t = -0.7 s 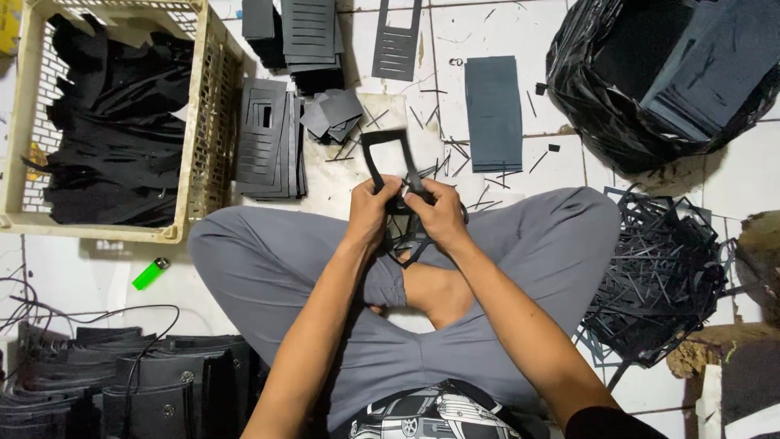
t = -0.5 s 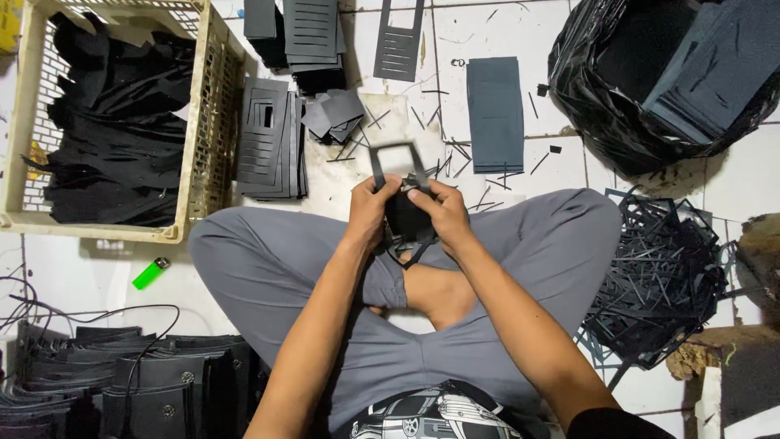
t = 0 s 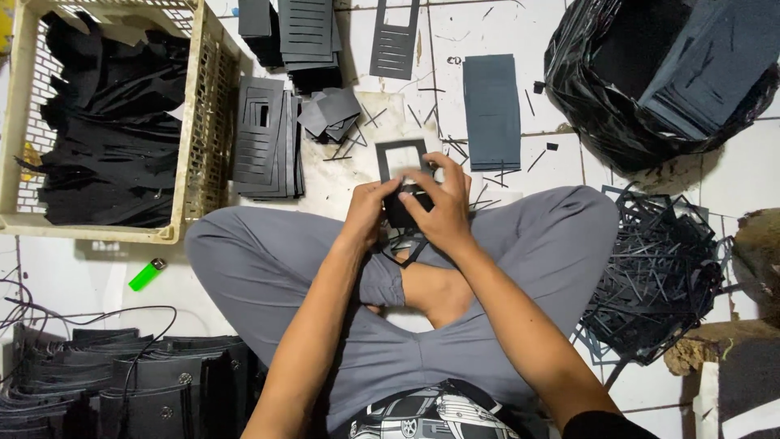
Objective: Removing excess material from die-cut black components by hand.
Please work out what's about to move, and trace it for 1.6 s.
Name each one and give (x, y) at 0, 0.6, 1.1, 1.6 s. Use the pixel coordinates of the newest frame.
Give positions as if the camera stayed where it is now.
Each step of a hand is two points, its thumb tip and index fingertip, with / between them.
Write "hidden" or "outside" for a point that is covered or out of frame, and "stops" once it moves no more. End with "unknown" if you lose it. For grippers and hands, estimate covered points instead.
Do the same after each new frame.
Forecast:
left hand: (395, 182)/(398, 195) (395, 168)/(395, 177) (400, 183)/(398, 184) (399, 179)/(396, 188)
right hand: (399, 193)/(402, 171) (413, 190)/(412, 184) (408, 188)/(414, 195) (406, 193)/(405, 197)

